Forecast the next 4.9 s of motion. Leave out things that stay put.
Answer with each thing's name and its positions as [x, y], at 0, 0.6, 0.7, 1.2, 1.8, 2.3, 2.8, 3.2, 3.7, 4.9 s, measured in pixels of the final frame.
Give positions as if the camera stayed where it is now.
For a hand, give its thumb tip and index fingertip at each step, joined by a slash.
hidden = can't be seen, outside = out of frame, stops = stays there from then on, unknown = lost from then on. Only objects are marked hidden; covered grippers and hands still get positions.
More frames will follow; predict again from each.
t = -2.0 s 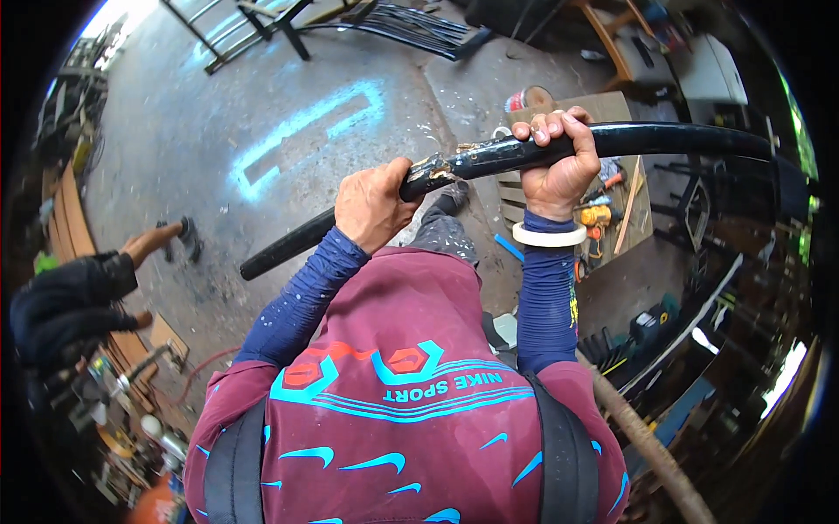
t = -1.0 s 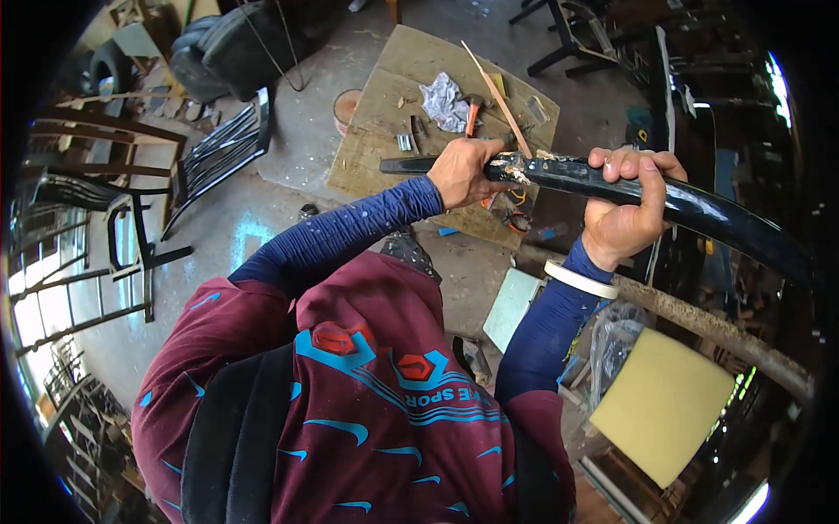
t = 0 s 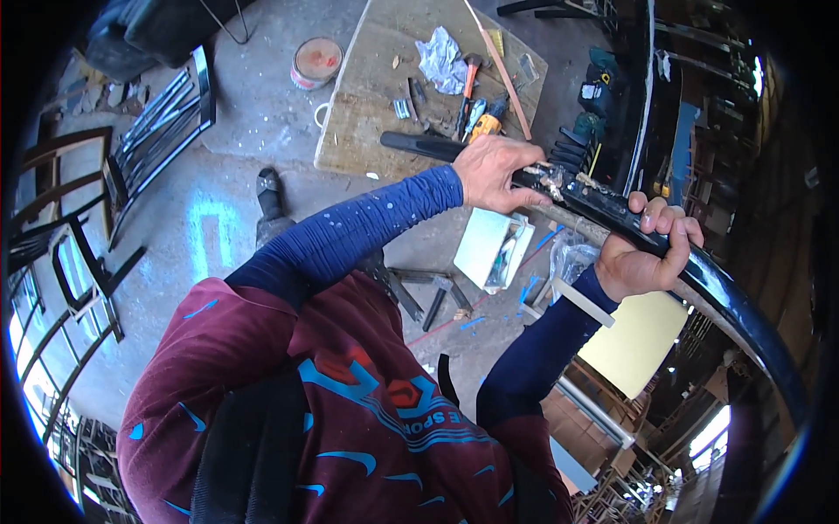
shorter black wooden chair leg piece: [454, 152] [450, 152] [446, 152] [445, 134] [280, 177] [209, 249] [163, 291] [129, 284] [73, 255] [41, 216]
longer curved black wooden chair leg piece: [695, 265] [694, 281] [689, 287] [702, 183] [552, 98] [427, 167] [336, 270] [196, 283] hidden hidden
left hand: [545, 206]/[535, 170] [511, 197]/[515, 160] [498, 193]/[496, 161] [502, 150]/[501, 124] [326, 177]/[334, 148] [258, 249]/[249, 216] [209, 292]/[197, 266] [158, 288]/[149, 267] [91, 249]/[83, 232] [48, 210]/[39, 191]
right hand: [683, 223]/[688, 228] [689, 245]/[694, 226] [691, 262]/[694, 225] [731, 170]/[739, 158] [554, 60]/[557, 65] [406, 142]/[412, 144] [319, 244]/[323, 248] [178, 264]/[180, 263] unknown

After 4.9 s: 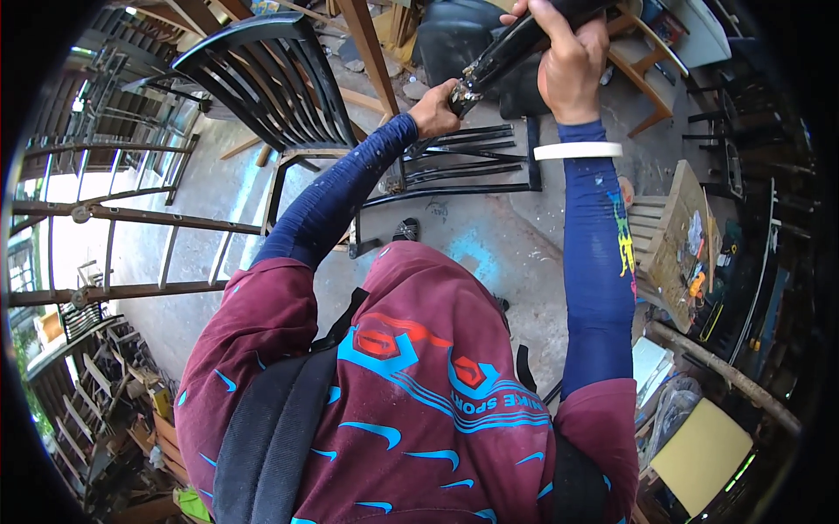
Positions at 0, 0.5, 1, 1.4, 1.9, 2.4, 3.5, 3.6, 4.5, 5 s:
shorter black wooden chair leg piece: [439, 115] [441, 163] [448, 162] [450, 180] [461, 161] [455, 146] [557, 245] [559, 249] [553, 252] [554, 239]
longer curved black wooden chair leg piece: [544, 24] [595, 24] [624, 4] [645, 7] [663, 32] [612, 122] [785, 149] [788, 153] [745, 135] [714, 127]
left hand: [465, 124]/[465, 96] [474, 160]/[489, 150] [501, 134]/[494, 137] [498, 147]/[492, 147] [519, 149]/[521, 132] [479, 158]/[480, 147] [652, 255]/[636, 226] [653, 259]/[640, 231] [638, 261]/[621, 236] [626, 236]/[616, 221]
right hand: outside outside [569, 2]/[592, 7] [568, 20]/[589, 33] [606, 31]/[611, 36] [495, 135]/[506, 129] unknown

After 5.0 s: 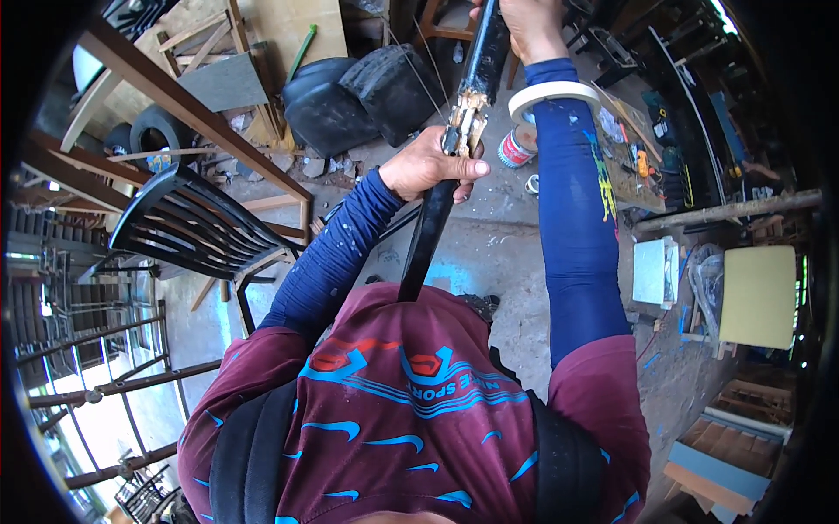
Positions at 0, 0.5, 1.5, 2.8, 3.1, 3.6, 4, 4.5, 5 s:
shorter black wooden chair leg piece: [433, 216] [502, 218] [643, 163] [651, 176] [651, 174] [647, 155] [644, 142] [641, 152] [643, 155]
longer curved black wooden chair leg piece: [496, 24] [583, 78] [734, 145] [742, 181] [738, 175] [727, 130] [702, 102] stops
left hand: [489, 169]/[476, 165] [538, 205]/[524, 204] [663, 173]/[660, 166] [678, 195]/[678, 182] [679, 192]/[677, 179] [667, 167]/[667, 161] [669, 147]/[664, 142] [661, 153]/[663, 150] [664, 159]/[664, 155]
right hand: outside [596, 25]/[596, 33] [745, 144]/[744, 133] [756, 175]/[756, 171] [752, 169]/[753, 167] [735, 118]/[732, 117] [710, 76]/[710, 85] [720, 77]/[717, 78] [714, 79]/[714, 84]

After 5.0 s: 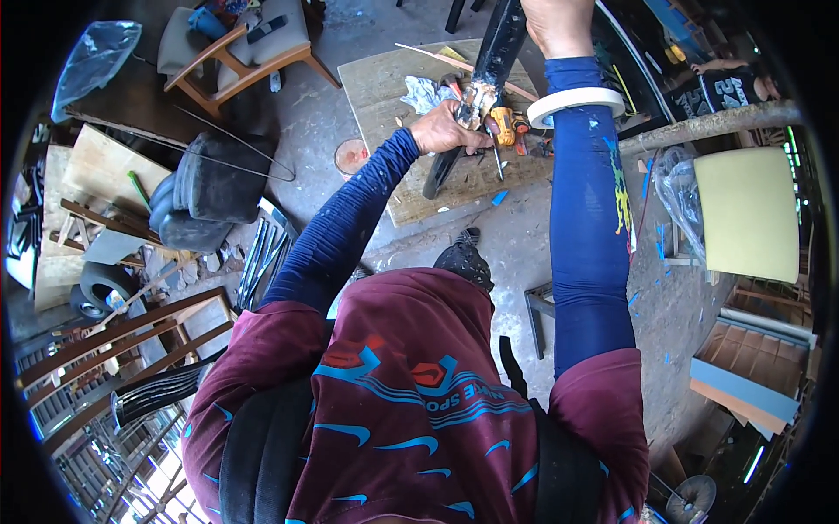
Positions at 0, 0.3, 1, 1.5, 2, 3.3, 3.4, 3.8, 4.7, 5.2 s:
shorter black wooden chair leg piece: [446, 160] [444, 157] [443, 158] [441, 158] [450, 162] [461, 161] [461, 158] [450, 162] [457, 149] [466, 178]
longer curved black wooden chair leg piece: [506, 24] [498, 23] [497, 23] [493, 18] [577, 19] [591, 25] [589, 30] [562, 15] [589, 36] [614, 154]
left hand: [491, 143]/[494, 133] [484, 147]/[485, 133] [468, 146]/[478, 134] [470, 138]/[478, 133] [496, 152]/[497, 144] [508, 133]/[521, 101] [507, 138]/[520, 103] [500, 142]/[512, 100] [504, 147]/[502, 130] [523, 191]/[520, 177]
right hand: outside outside outside outside outside outside outside outside outside/[590, 0] [668, 165]/[673, 142]

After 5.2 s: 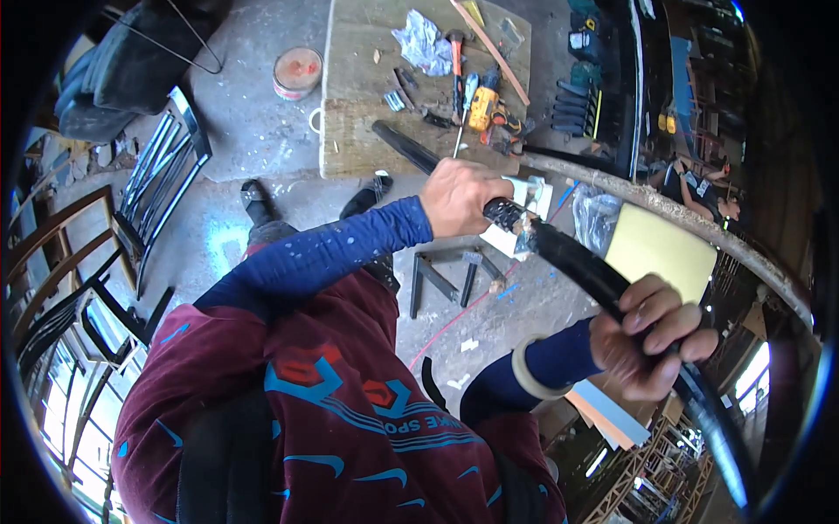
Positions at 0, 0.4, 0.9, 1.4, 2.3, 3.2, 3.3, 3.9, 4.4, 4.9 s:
shorter black wooden chair leg piece: [439, 170] [434, 187] [444, 174] [266, 187] [210, 253] [234, 284] [241, 287] [251, 274] [322, 134] [265, 177]
longer curved black wooden chair leg piece: [642, 314] [580, 348] [596, 335] [550, 229] [472, 195] [449, 197] [452, 197] [482, 211] [590, 230] [531, 197]
left hand: [495, 214]/[501, 200] [494, 241]/[488, 230] [469, 231]/[508, 212] [377, 226]/[389, 160] [313, 238]/[294, 198] [322, 277]/[304, 246] [328, 279]/[311, 254] [319, 268]/[307, 237] [358, 148]/[351, 119] [289, 179]/[288, 157]
right hand: [675, 372]/[687, 352] [615, 426]/[625, 407] [628, 403]/[656, 371] [574, 223]/[564, 219] [499, 190]/[491, 184] [465, 181]/[455, 182] [472, 183]/[463, 184] [515, 203]/[505, 205] [585, 201]/[583, 200] [498, 165]/[502, 165]

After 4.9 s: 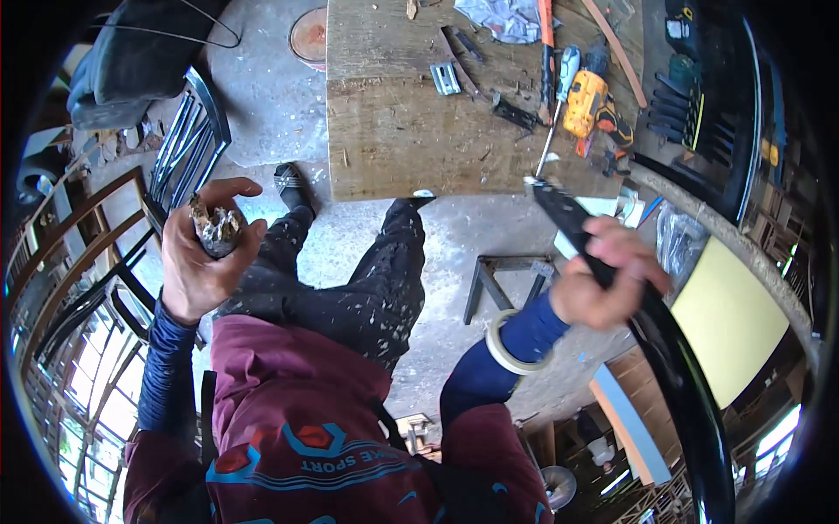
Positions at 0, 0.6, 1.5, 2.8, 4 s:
shorter black wooden chair leg piece: [220, 236] [219, 239] [365, 319] [452, 206] [460, 199]
longer curved black wooden chair leg piece: [642, 308] [633, 278] hidden hidden hidden
left hand: [258, 233]/[256, 198] [256, 232]/[257, 194] [493, 386]/[562, 359] [602, 307]/[628, 275] [611, 294]/[626, 261]
right hand: [607, 235]/[613, 235] [627, 238]/[635, 242] unknown

